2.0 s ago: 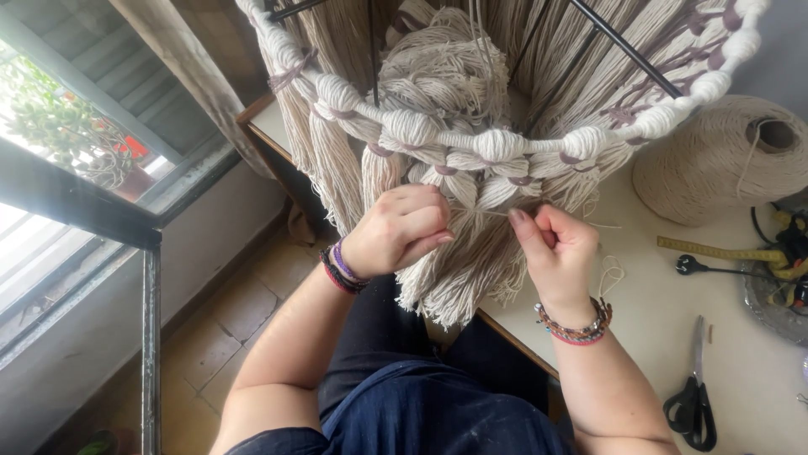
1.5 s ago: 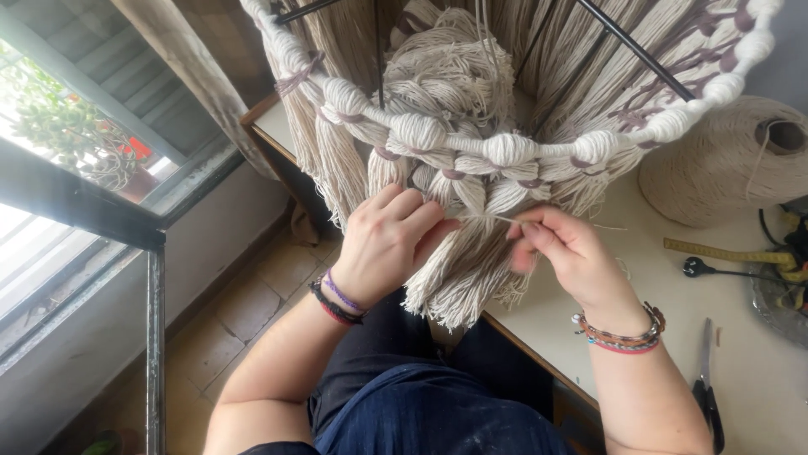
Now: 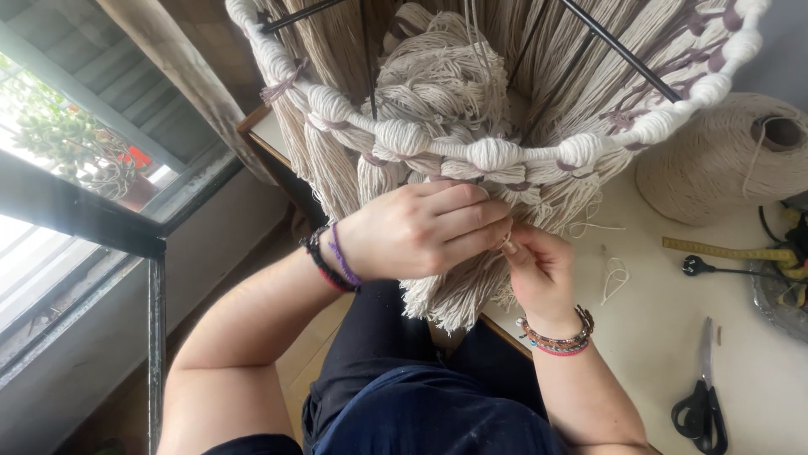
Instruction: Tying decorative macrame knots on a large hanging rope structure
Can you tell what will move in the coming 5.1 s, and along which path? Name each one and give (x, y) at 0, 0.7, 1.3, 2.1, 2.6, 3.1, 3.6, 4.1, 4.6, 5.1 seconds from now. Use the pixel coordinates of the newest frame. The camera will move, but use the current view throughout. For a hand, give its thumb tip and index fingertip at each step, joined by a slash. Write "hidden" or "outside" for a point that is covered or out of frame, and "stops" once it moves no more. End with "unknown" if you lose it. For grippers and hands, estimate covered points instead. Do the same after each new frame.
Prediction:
short cream string: (508, 240) (498, 247) (495, 244) (493, 227) (488, 225) (484, 219) (484, 227) (504, 247) (493, 246) (486, 251)
left hand: (506, 240)/(494, 232) (501, 238)/(495, 224) (486, 252)/(489, 235) (478, 221)/(484, 209) (436, 244)/(439, 249) (446, 229)/(448, 221) (463, 266)/(453, 271) (511, 241)/(491, 231) (497, 231)/(483, 231) (484, 226)/(478, 230)
right hand: (507, 237)/(489, 241) (500, 242)/(487, 248) (504, 240)/(490, 240) (512, 236)/(499, 236) (519, 222)/(521, 230) (519, 224)/(507, 232) (508, 226)/(492, 232) (498, 242)/(490, 245) (500, 242)/(492, 247) (504, 247)/(490, 247)

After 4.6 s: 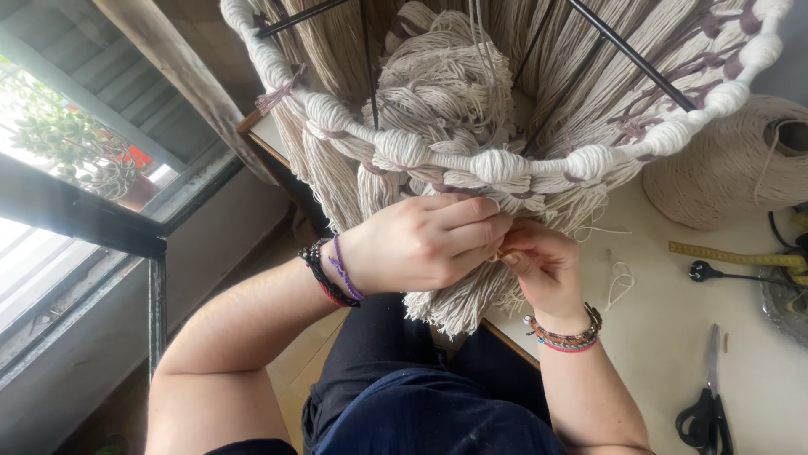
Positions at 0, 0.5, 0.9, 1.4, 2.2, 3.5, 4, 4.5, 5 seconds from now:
large round macrame hanging with cream fringe: (477, 145) (477, 145) (477, 145) (477, 145) (468, 139) (490, 115) (496, 120) (492, 124) (490, 125)
short cream string: (497, 255) (490, 260) (508, 234) (499, 230) hidden hidden hidden hidden hidden
left hand: (503, 243)/(488, 241) (489, 238)/(483, 240) (494, 251)/(488, 239) (420, 260)/(427, 261) (461, 274)/(456, 244) (475, 213)/(460, 206) (443, 271)/(433, 244) (475, 223)/(464, 202) (463, 220)/(455, 212)
right hand: (504, 249)/(497, 253) (509, 255)/(494, 254) (510, 256)/(496, 250) (542, 226)/(525, 236) (472, 268)/(520, 222) (522, 215)/(541, 179) (581, 251)/(599, 237) (467, 211)/(479, 185) (460, 206)/(475, 200)

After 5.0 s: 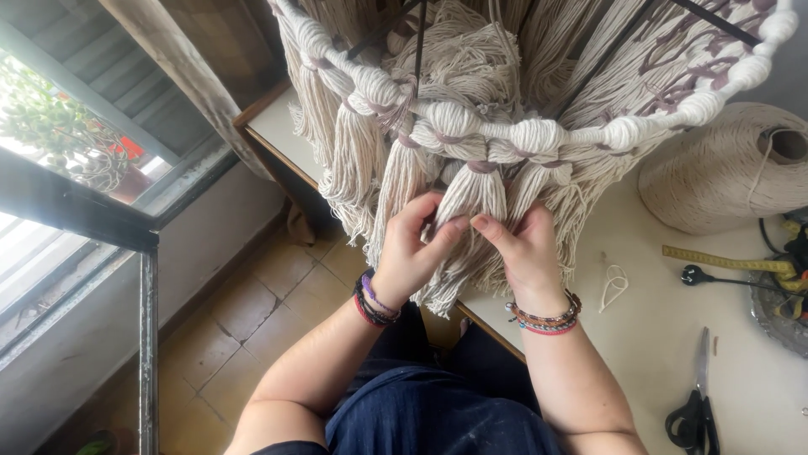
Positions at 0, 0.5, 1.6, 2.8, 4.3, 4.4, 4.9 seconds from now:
large round macrame hanging with cream fringe: (496, 125) (495, 124) (494, 126) (494, 124) (477, 116) (471, 114) (472, 124)
left hand: (465, 220)/(458, 211) (459, 225)/(452, 209) (463, 193)/(460, 181) (353, 248)/(342, 214) (462, 222)/(476, 219) (475, 223)/(494, 198) (524, 239)/(498, 192)
right hand: (464, 206)/(479, 199) (480, 213)/(483, 216) (473, 180)/(488, 165) (497, 278)/(504, 279) (571, 216)/(548, 234) (555, 217)/(529, 230) (473, 250)/(487, 259)

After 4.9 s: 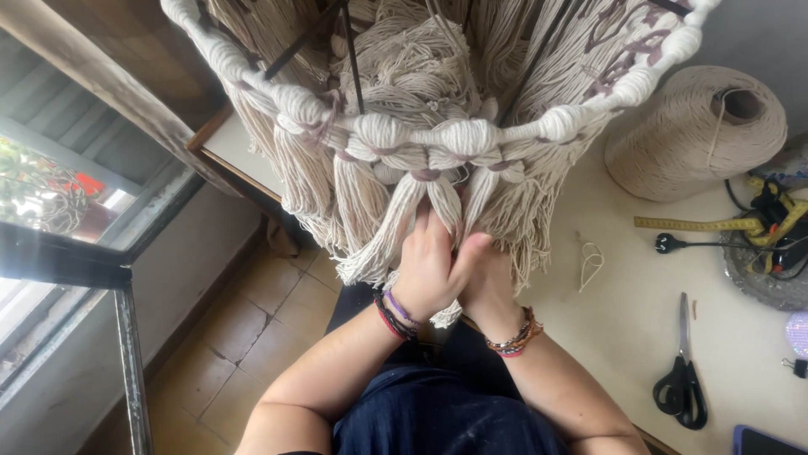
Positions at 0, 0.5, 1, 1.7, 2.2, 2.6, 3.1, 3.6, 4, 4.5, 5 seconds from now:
large round macrame hanging with cream fringe: (419, 126) (423, 131) (415, 146) (407, 153) (369, 141) (375, 137) (355, 141) (382, 155) (395, 153) (395, 167) (395, 167)
short cream string: (590, 263) (590, 263) (590, 263) (590, 263) (590, 263) (589, 255) (505, 275) (456, 278) (455, 227) (432, 259) (395, 274)
left hand: (483, 239)/(453, 194) (403, 203)/(410, 235) (402, 259)/(396, 288) (386, 237)/(379, 234) (416, 259)/(416, 242) (410, 258)/(416, 264) (422, 282)/(416, 291) (410, 290)/(406, 280) (381, 259)/(358, 246) (313, 259)/(317, 248) (373, 272)/(396, 295)
right hand: (444, 250)/(460, 257) (483, 247)/(487, 233) (421, 269)/(414, 239) (393, 215)/(412, 192) (425, 290)/(428, 272) (583, 275)/(590, 276) (506, 276)/(510, 272) (456, 268)/(443, 262) (468, 237)/(469, 228) (452, 273)/(470, 275) (427, 309)/(456, 324)

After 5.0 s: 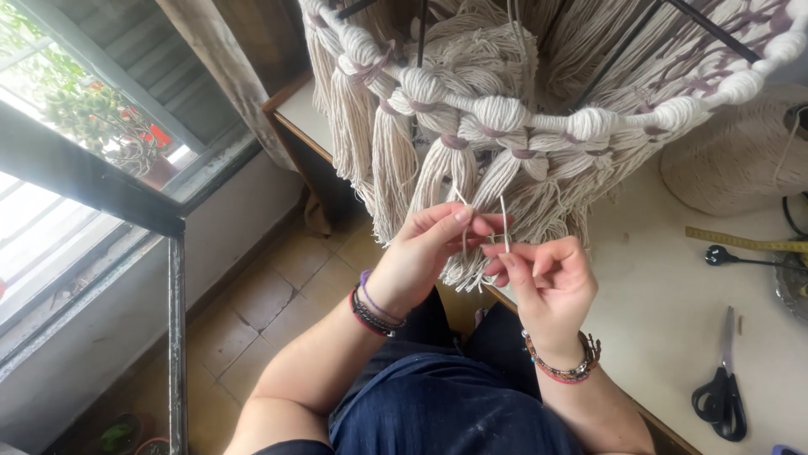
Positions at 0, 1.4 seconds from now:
short cream string: (486, 215) (492, 197)
left hand: (470, 208)/(489, 231) (480, 189)/(492, 191)
right hand: (509, 254)/(536, 270) (495, 205)/(495, 198)

